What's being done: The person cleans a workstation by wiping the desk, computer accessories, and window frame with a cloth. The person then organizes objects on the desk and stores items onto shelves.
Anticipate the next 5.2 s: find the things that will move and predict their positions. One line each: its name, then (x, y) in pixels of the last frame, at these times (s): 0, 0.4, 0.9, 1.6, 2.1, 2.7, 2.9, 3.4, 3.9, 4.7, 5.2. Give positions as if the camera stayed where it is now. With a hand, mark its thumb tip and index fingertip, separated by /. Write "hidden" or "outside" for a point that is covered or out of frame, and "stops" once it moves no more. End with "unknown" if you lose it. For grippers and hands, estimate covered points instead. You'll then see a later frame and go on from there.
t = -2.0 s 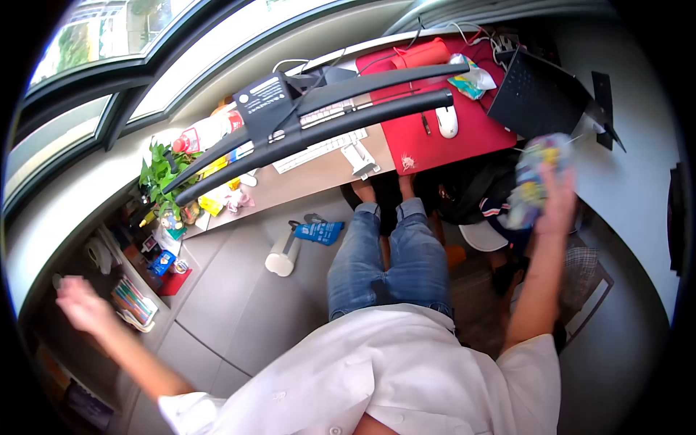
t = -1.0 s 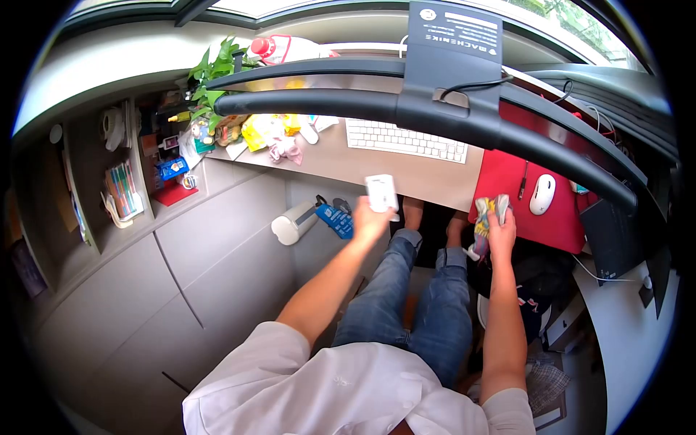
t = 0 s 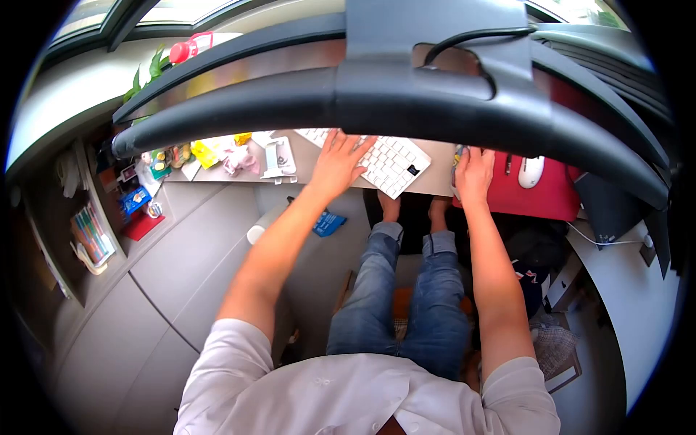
multicolored cleaning cloth: (459, 165) (454, 178) hidden hidden hidden hidden (413, 108) (382, 171) (353, 228) (438, 225) (436, 173)
white keyboard: (370, 156) (377, 165) (380, 168) (368, 177) (356, 194) (354, 182) (352, 148) (361, 145) (404, 150) (388, 115) (384, 111)
left hand: (363, 168)/(372, 138) (345, 163)/(360, 135) (348, 164)/(387, 139) (327, 189)/(372, 144) (314, 194)/(348, 143) (321, 181)/(356, 123) (329, 176)/(364, 114) (343, 175)/(370, 111) (383, 159)/(394, 116) (402, 162)/(395, 132) (403, 223)/(412, 227)
right hand: (465, 153)/(468, 136) (464, 147)/(468, 132) (439, 132)/(430, 119) (396, 118)/(388, 108) (368, 136)/(364, 120) (378, 152)/(386, 129) (409, 138)/(407, 121) (387, 202)/(384, 185) (360, 247)/(350, 231) (451, 244)/(443, 229) (443, 180)/(437, 168)

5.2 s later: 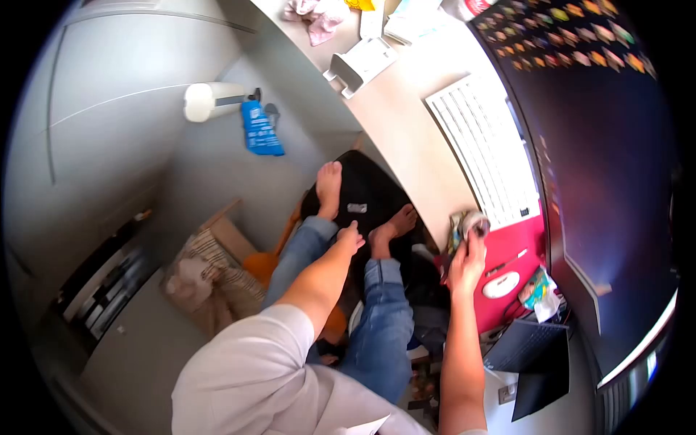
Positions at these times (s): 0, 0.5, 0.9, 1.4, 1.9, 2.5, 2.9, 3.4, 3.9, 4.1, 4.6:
multicolored cleaning cloth: (464, 233) (435, 181) (460, 52) (474, 41) (407, 77) (350, 220) (382, 268) (428, 291) (435, 299) (433, 298) (451, 285)
pill blister pack: (357, 208) (352, 205) (348, 202) (367, 184) (357, 191) (385, 106) (407, 75) hidden hidden hidden hidden
left hand: (354, 218)/(355, 226) (356, 199)/(357, 203) (349, 203)/(348, 200) (364, 185)/(366, 173) (354, 194)/(352, 185) (382, 107)/(378, 99) (410, 82)/(405, 75) (411, 137)/(392, 126) (448, 189)/(410, 137) (443, 186)/(409, 141) (454, 208)/(417, 175)
right hand: (465, 244)/(470, 231) (433, 191)/(440, 176) (467, 44)/(492, 46) (455, 38)/(468, 45) (389, 99)/(397, 79) (352, 232)/(357, 220) (381, 278)/(390, 265) (436, 302)/(437, 286) (459, 284)/(456, 278) (454, 280)/(456, 272) (456, 283)/(457, 282)

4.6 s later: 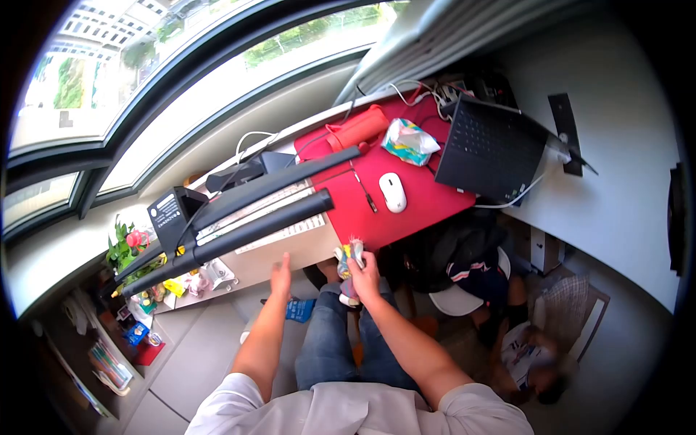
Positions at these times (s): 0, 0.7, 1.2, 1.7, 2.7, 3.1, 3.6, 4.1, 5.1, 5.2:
multicolored cleaning cloth: (349, 264) (320, 311) (333, 315) (337, 310) (347, 299) (334, 310) (309, 319) (312, 284) (401, 158) (404, 128)
red cylindrical speaker: (357, 128) (355, 133) (352, 135) (321, 141) (326, 138) stops
green and white tissue pack: (410, 141) (410, 141) (410, 141) (410, 141) (406, 144) (391, 178) (295, 258) (288, 255) stops
white computer mouse: (393, 192) (393, 192) (393, 192) (393, 192) (393, 192) (393, 192) (393, 192) (393, 192) (369, 201) (362, 198)
left hand: (291, 255)/(280, 265) (321, 297)/(320, 294) (336, 306)/(334, 303) (343, 301)/(340, 301) (354, 293)/(353, 291) (338, 304)/(337, 300) (300, 309)/(302, 304) (308, 280)/(318, 276) (379, 206)/(370, 186) (376, 205)/(369, 189)
right hand: (347, 261)/(354, 256) (365, 137)/(357, 117) (361, 130)/(355, 121) (331, 137)/(324, 126) (407, 152)/(405, 149) (397, 202)/(397, 199) (300, 270)/(300, 271) (318, 293)/(318, 272) (400, 167)/(404, 154) (403, 141)/(408, 129)

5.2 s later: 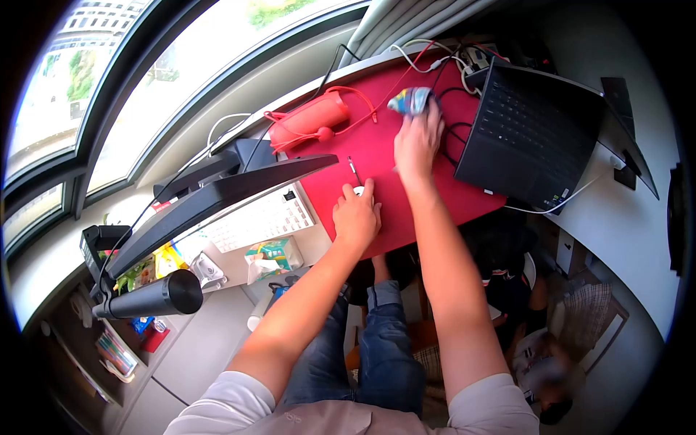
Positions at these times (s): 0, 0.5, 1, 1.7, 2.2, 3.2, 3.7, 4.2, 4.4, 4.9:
multicolored cleaning cloth: (412, 103) (414, 85) (398, 87) (386, 181) (379, 209) (365, 201) (312, 171) (355, 232) (297, 281) (313, 264)
green and white tissue pack: (273, 259) (273, 259) (273, 259) (273, 259) (273, 259) (273, 259) (270, 261) (251, 285) (235, 314) (229, 329)
white computer mouse: (359, 195) hidden hidden (313, 336) (315, 359) (288, 342) (274, 330) (260, 317) (251, 340) (250, 351)
black pen: (355, 172) (351, 172) (359, 190) (315, 313) (306, 343) (282, 351) (270, 340) (258, 329) hidden hidden
left hand: (375, 205)/(366, 185) (353, 204)/(346, 190) (355, 213)/(349, 204) (320, 322)/(316, 318) (316, 341)/(310, 339) (294, 339)/(289, 337) (284, 293)/(281, 288) (261, 308)/(256, 305) (246, 332)/(240, 330) (242, 344)/(236, 343)
right hand: (411, 122)/(418, 105) (409, 102)/(410, 87) (396, 107)/(391, 90) (394, 197)/(388, 178) (393, 216)/(386, 200) (363, 220)/(363, 205) (325, 179)/(311, 167) (350, 246)/(342, 233) (308, 281)/(299, 270) (317, 274)/(311, 262)

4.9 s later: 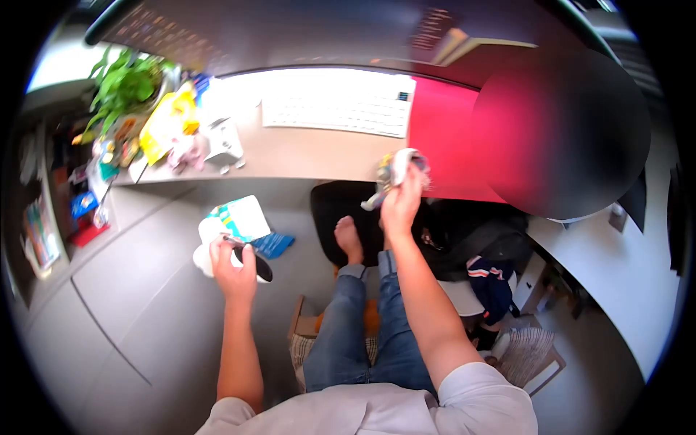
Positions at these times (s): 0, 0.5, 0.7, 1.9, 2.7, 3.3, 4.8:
multicolored cleaning cloth: (398, 172) (473, 168) (446, 187) (505, 185) (496, 187) (510, 198) (523, 157)
green and white tissue pack: (235, 222) (356, 172) (435, 150) (471, 98) stops
white computer mouse: (253, 263) (361, 222) (436, 188) (503, 166) (492, 128) (484, 104) (484, 104)
black pen: hidden hidden hidden (503, 150) (493, 102) hidden (486, 116)
left hand: (247, 249)/(239, 245) (365, 204)/(362, 195) (446, 178)/(445, 170) (510, 153)/(506, 146) (504, 127)/(496, 110) (513, 122)/(521, 107) (549, 95)/(554, 91)
right hand: (396, 184)/(396, 168) (469, 172)/(470, 162) (452, 200)/(451, 188) (501, 186)/(508, 179) (492, 193)/(499, 185) (506, 199)/(511, 196) (520, 139)/(526, 138)

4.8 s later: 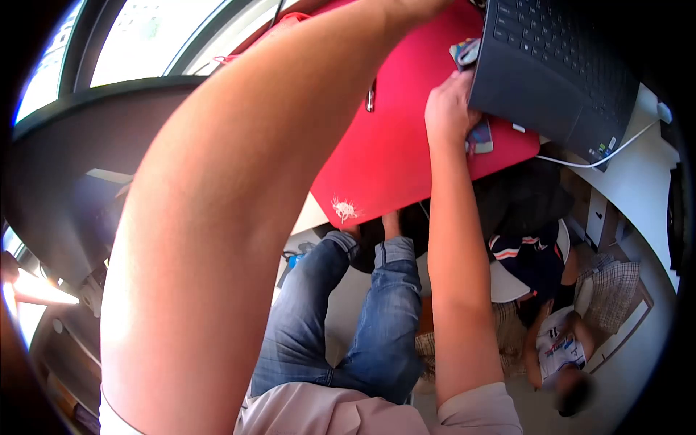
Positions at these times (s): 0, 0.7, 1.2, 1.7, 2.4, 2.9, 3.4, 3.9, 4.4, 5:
multicolored cleaning cloth: (474, 98) (459, 62) (451, 43) (403, 138) (409, 136) (370, 164) (260, 267) (300, 201) (238, 248) (289, 314)
coiled black cable: hidden outside outside outside (439, 29) stops
left hand: outside outside outside outside (336, 259)/(337, 255) (335, 328)/(333, 321) (335, 344)/(334, 337) (330, 345)/(329, 341) (328, 345)/(329, 342) (279, 320)/(292, 311)
right hand: (452, 74)/(465, 65) (416, 39)/(415, 22) (413, 34)/(417, 24) (395, 152)/(389, 126) (409, 146)/(410, 121) (380, 172)/(382, 153) (274, 280)/(262, 270) (297, 222)/(292, 201) (251, 257)/(240, 252) (291, 317)/(290, 310)

